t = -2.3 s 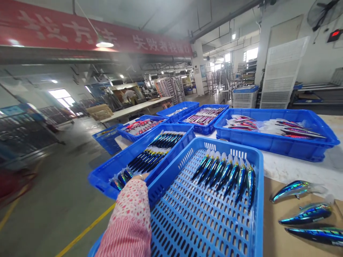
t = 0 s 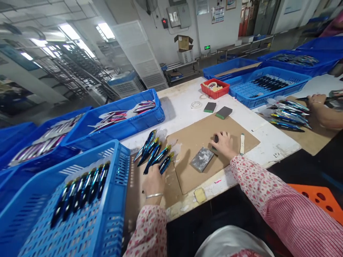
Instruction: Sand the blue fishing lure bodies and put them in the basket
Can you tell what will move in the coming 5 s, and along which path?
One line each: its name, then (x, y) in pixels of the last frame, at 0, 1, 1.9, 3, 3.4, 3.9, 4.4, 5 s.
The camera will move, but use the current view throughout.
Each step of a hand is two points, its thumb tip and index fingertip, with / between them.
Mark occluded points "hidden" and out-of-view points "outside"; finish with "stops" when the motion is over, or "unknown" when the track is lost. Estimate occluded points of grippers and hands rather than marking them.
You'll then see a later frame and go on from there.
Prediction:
blue fishing lure with clear lip: (165, 166) (199, 174) (199, 174) (199, 174) (198, 173) (199, 174) stops
dark sanding sponge: (215, 140) (204, 150) (204, 143) (204, 148) (203, 143) (203, 150) (202, 154) (201, 154)
left hand: (167, 169)/(162, 166) (199, 180)/(194, 173) stops
right hand: (213, 141)/(214, 136) (201, 152)/(201, 145) (201, 148)/(202, 143) (201, 150)/(200, 144) (201, 149)/(200, 144) (201, 152)/(199, 146) (199, 153)/(198, 147) (198, 154)/(197, 148)

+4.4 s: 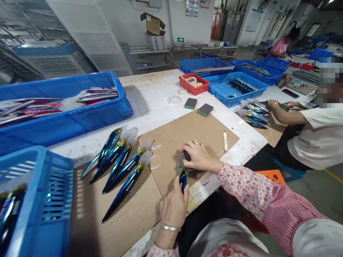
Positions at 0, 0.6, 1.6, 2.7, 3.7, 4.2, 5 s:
blue fishing lure with clear lip: (183, 180) (181, 180) (180, 180) (179, 182) (173, 175) stops
dark sanding sponge: (187, 156) (185, 156) (188, 141) (196, 133) (176, 151) (194, 145) (184, 147)
left hand: (185, 185)/(178, 176) (183, 186)/(177, 178) (183, 186)/(175, 179) (180, 188)/(174, 177) (172, 179)/(169, 176) stops
right hand: (184, 154)/(182, 147) (183, 156)/(181, 149) (184, 149)/(184, 143) (191, 137)/(191, 130) (177, 154)/(175, 145) (182, 152)/(181, 143) (180, 151)/(179, 144)

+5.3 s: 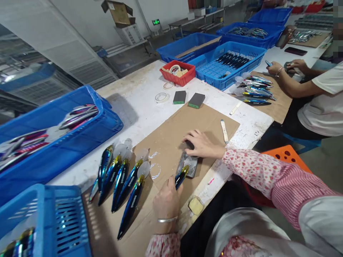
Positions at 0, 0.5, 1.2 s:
dark sanding sponge: (190, 144) (174, 155) (181, 147)

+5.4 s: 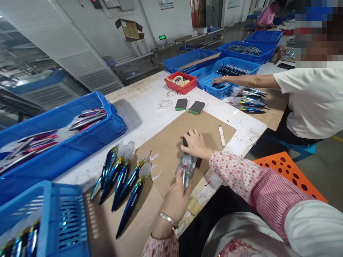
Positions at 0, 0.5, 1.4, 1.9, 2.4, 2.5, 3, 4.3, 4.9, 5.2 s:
dark sanding sponge: (185, 142) (184, 154) (192, 145) (187, 146) (173, 156) (182, 150) (180, 152) (189, 147) (190, 147) (186, 152)
right hand: (182, 151)/(181, 144) (179, 152)/(179, 145) (187, 152)/(184, 141) (179, 156)/(174, 147) (178, 158)/(171, 151) (179, 157)/(172, 150) (179, 157)/(173, 150) (182, 157)/(176, 148) stops

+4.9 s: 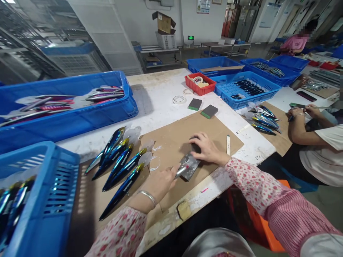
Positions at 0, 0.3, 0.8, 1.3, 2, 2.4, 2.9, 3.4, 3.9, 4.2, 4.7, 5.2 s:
blue fishing lure with clear lip: (181, 171) (181, 171) (186, 173) stops
dark sanding sponge: (196, 148) (190, 152) (188, 151) (196, 136) (198, 142) (196, 149) (198, 145) (197, 144) (196, 150) (195, 149) (197, 151) (198, 141)
left hand: (173, 179)/(178, 166) (174, 179)/(177, 166) (179, 186)/(181, 166) (180, 185)/(181, 167) (186, 184)/(181, 168) stops
right hand: (188, 155)/(184, 145) (186, 155)/(183, 145) (183, 152)/(182, 143) (192, 141)/(192, 133) (193, 146)/(194, 139) (192, 150)/(192, 144) (193, 150)/(192, 142) (194, 151)/(192, 143) (192, 152)/(191, 144) (192, 150)/(191, 143) (192, 151)/(193, 144) (193, 148)/(193, 142)

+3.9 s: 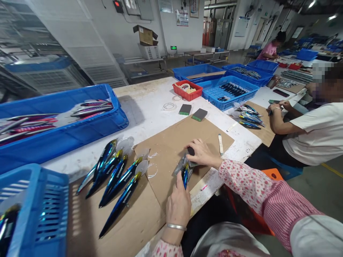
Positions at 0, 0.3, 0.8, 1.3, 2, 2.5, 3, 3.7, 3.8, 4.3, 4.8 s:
blue fishing lure with clear lip: (185, 176) (186, 177) (187, 176) (185, 175) (186, 176) (186, 175) (184, 181) (174, 182) (174, 181) (174, 181) (173, 184)
dark sanding sponge: (191, 151) (190, 150) (192, 152) (192, 143) (191, 150) (190, 144) (197, 136) (171, 156) (183, 150) (179, 152) (166, 161)
left hand: (185, 187)/(180, 172) (185, 187)/(180, 172) (185, 187)/(180, 172) (185, 187)/(179, 173) (184, 187)/(179, 173) (184, 188)/(179, 173) (184, 186)/(178, 173) (172, 188)/(172, 174) (172, 188)/(171, 177) (170, 188)/(169, 179) (169, 188)/(168, 179)
right hand: (188, 154)/(185, 147) (188, 152)/(186, 146) (188, 153)/(188, 147) (188, 150)/(188, 144) (186, 152)/(186, 146) (187, 150)/(187, 145) (193, 139)/(193, 132) (171, 161)/(168, 152) (176, 158)/(173, 150) (174, 160)/(170, 152) (169, 163)/(165, 155)

